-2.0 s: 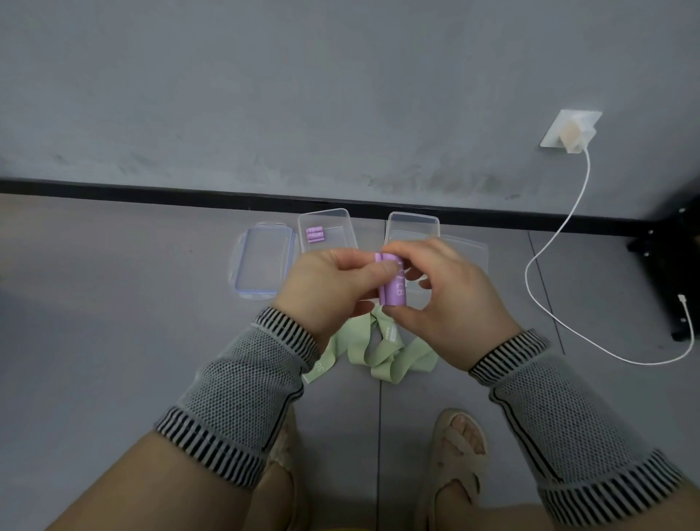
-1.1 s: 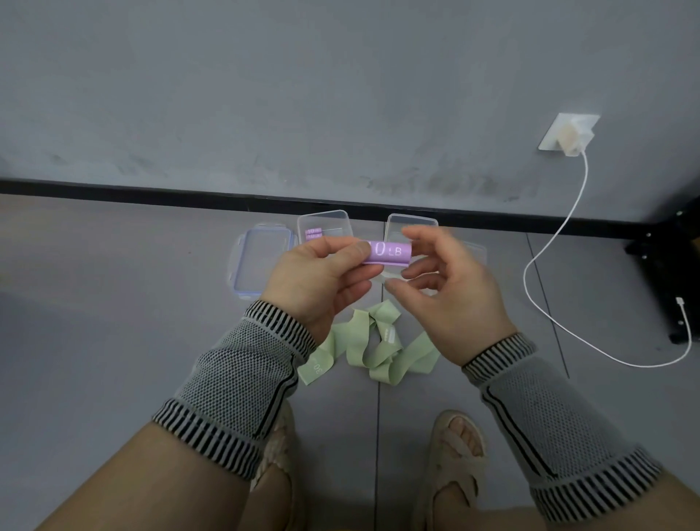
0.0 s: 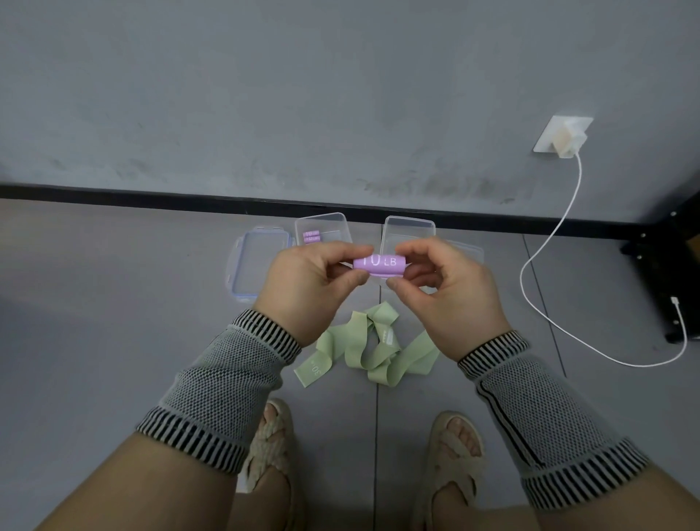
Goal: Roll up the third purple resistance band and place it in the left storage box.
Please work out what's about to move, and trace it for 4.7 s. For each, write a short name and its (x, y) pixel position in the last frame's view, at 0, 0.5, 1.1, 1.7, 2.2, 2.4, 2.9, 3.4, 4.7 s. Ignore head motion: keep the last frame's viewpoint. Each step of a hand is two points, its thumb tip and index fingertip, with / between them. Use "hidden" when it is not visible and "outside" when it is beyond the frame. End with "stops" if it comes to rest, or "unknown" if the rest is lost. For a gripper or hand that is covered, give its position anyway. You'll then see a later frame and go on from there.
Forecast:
purple rolled resistance band: (380, 264) (350, 261) (321, 255) (312, 248) stops
left hand: (364, 269)/(372, 245) (333, 246)/(324, 215) (298, 259)/(298, 242) (304, 255)/(299, 237) stops
right hand: (390, 277)/(391, 254) (353, 267)/(355, 256) (325, 255)/(326, 252) (316, 246)/(317, 244) (317, 249)/(318, 245) (317, 252)/(318, 246) (317, 251)/(318, 246) (317, 251)/(319, 247) (316, 250)/(317, 237)

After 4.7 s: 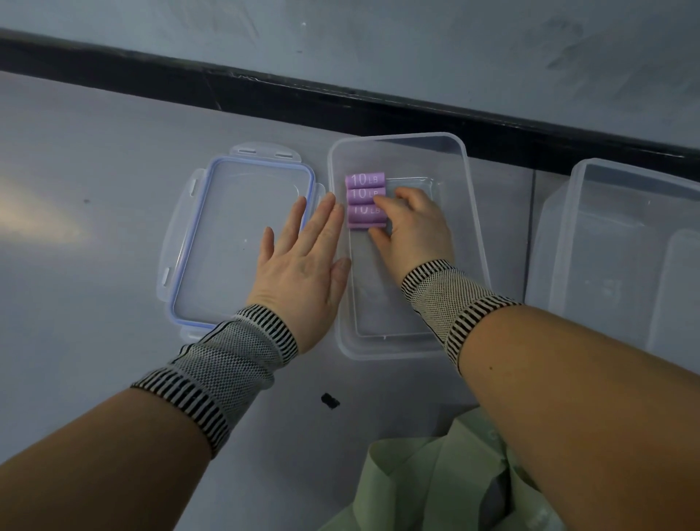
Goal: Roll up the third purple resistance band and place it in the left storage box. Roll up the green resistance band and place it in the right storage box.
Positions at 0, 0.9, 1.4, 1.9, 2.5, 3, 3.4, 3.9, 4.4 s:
green resistance band: (454, 490) (454, 490) (454, 490) (443, 522) (445, 455) (435, 435) (426, 434) (440, 439) (440, 444)
left hand: (345, 257)/(336, 201) outside/(473, 436) outside/(475, 485) (486, 483)/(483, 462) (340, 517)/(359, 490) outside/(449, 474) outside/(447, 472) (288, 458)/(305, 425) (409, 525)/(437, 470)
right hand: (374, 227)/(379, 192) (521, 520)/(533, 422) outside/(540, 504) outside/(564, 481) outside/(574, 484) (591, 512)/(589, 472) (592, 497)/(616, 479) (366, 523)/(350, 453) (515, 510)/(505, 451)

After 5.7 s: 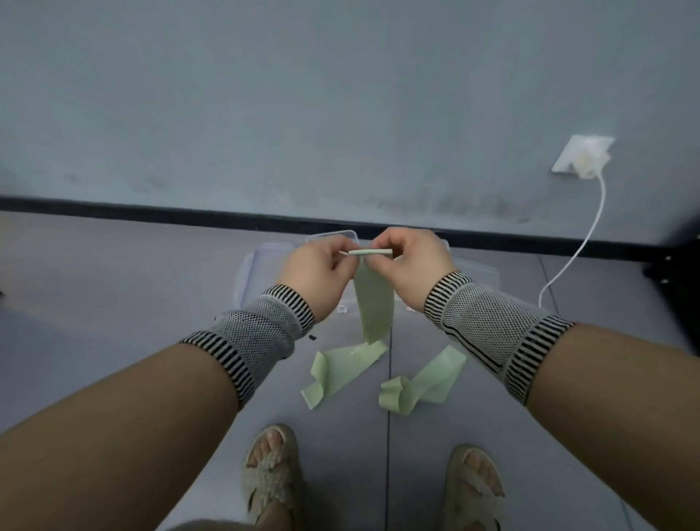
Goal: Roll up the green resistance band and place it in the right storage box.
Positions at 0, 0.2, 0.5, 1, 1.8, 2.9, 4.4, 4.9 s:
green resistance band: (374, 296) (383, 318) (416, 359) (417, 361) (413, 329) (403, 339) (413, 344) (414, 333)
left hand: (354, 255)/(366, 256) (369, 249)/(380, 252) (414, 264)/(411, 275) (420, 282)/(430, 294) (410, 271)/(414, 275) (412, 291)/(418, 302) (405, 282)/(413, 288) (407, 291)/(421, 276)
right hand: (363, 255)/(366, 259) (380, 250)/(380, 255) (422, 265)/(431, 268) (433, 286)/(438, 287) (430, 268)/(435, 271) (423, 283)/(419, 286) (423, 283)/(428, 284) (417, 290)/(428, 279)

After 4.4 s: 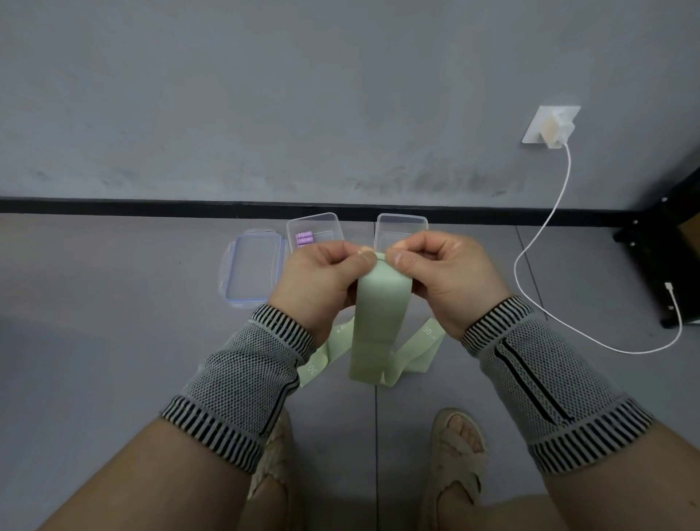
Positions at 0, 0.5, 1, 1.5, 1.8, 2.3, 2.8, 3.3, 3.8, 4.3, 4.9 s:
green resistance band: (378, 314) (379, 304) (371, 299) (386, 308) (363, 304) (370, 302) (382, 287) (370, 290) (388, 286) (356, 277) (364, 282)
left hand: (369, 258)/(377, 263) (372, 266)/(381, 252) (372, 256)/(372, 246) (379, 255)/(375, 251) (371, 261)/(367, 253) (374, 255)/(371, 245) (375, 255)/(369, 240) (366, 254)/(368, 245) (380, 252)/(381, 234) (360, 242)/(365, 232) (362, 271)/(356, 249)
right hand: (385, 258)/(389, 258) (381, 265)/(387, 253) (380, 257)/(380, 232) (390, 247)/(387, 247) (384, 253)/(383, 252) (383, 258)/(385, 246) (390, 250)/(389, 241) (389, 254)/(386, 242) (404, 241)/(405, 240) (375, 265)/(373, 263) (385, 265)/(396, 249)

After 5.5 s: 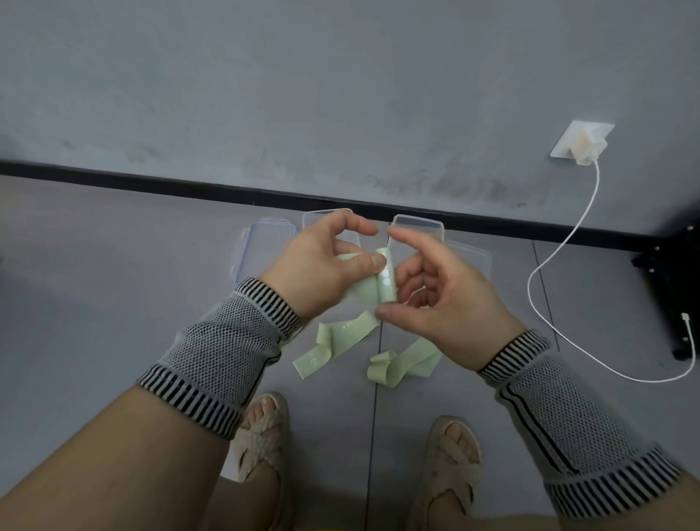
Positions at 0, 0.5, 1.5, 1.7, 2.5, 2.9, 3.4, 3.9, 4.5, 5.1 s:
green resistance band: (375, 279) (382, 286) (382, 278) (384, 280) (376, 283) (383, 287) (389, 261) (382, 264) (387, 263) (387, 280)
left hand: (384, 257)/(379, 233) (380, 271)/(380, 249) (389, 265)/(383, 249) (390, 269)/(381, 255) (389, 267)/(379, 254) (394, 267)/(383, 257) (400, 265)/(370, 268) (395, 259)/(378, 259) (408, 260)/(389, 249) (395, 263)/(388, 256)
right hand: (372, 310)/(385, 230) (383, 316)/(387, 253) (380, 307)/(387, 232) (382, 313)/(385, 234) (382, 299)/(384, 234) (390, 299)/(388, 245) (385, 285)/(394, 245) (383, 281)/(389, 228) (387, 282)/(389, 245) (403, 274)/(392, 242)

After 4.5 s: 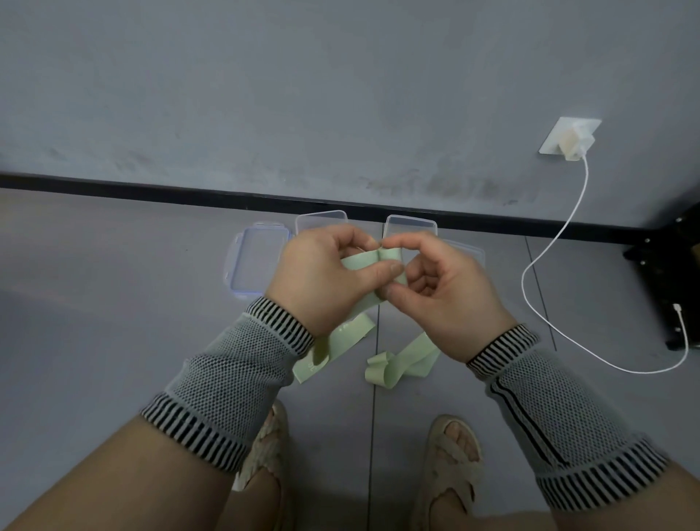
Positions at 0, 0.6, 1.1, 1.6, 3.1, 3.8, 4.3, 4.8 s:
green resistance band: (377, 266) (379, 282) (382, 279) (381, 276) (392, 277) (388, 261) (390, 247) (386, 260)
left hand: (399, 262)/(380, 252) (386, 265)/(379, 259) (375, 253)/(385, 253) (383, 257)/(391, 245) (376, 263)/(364, 267) (349, 250)/(334, 265) (335, 234)/(333, 234) (334, 226)/(333, 234)
right hand: (378, 285)/(379, 248) (394, 276)/(382, 245) (395, 265)/(391, 249) (393, 260)/(397, 242) (416, 315)/(401, 244) (416, 286)/(418, 230) (421, 273)/(430, 225) (406, 288)/(413, 243)

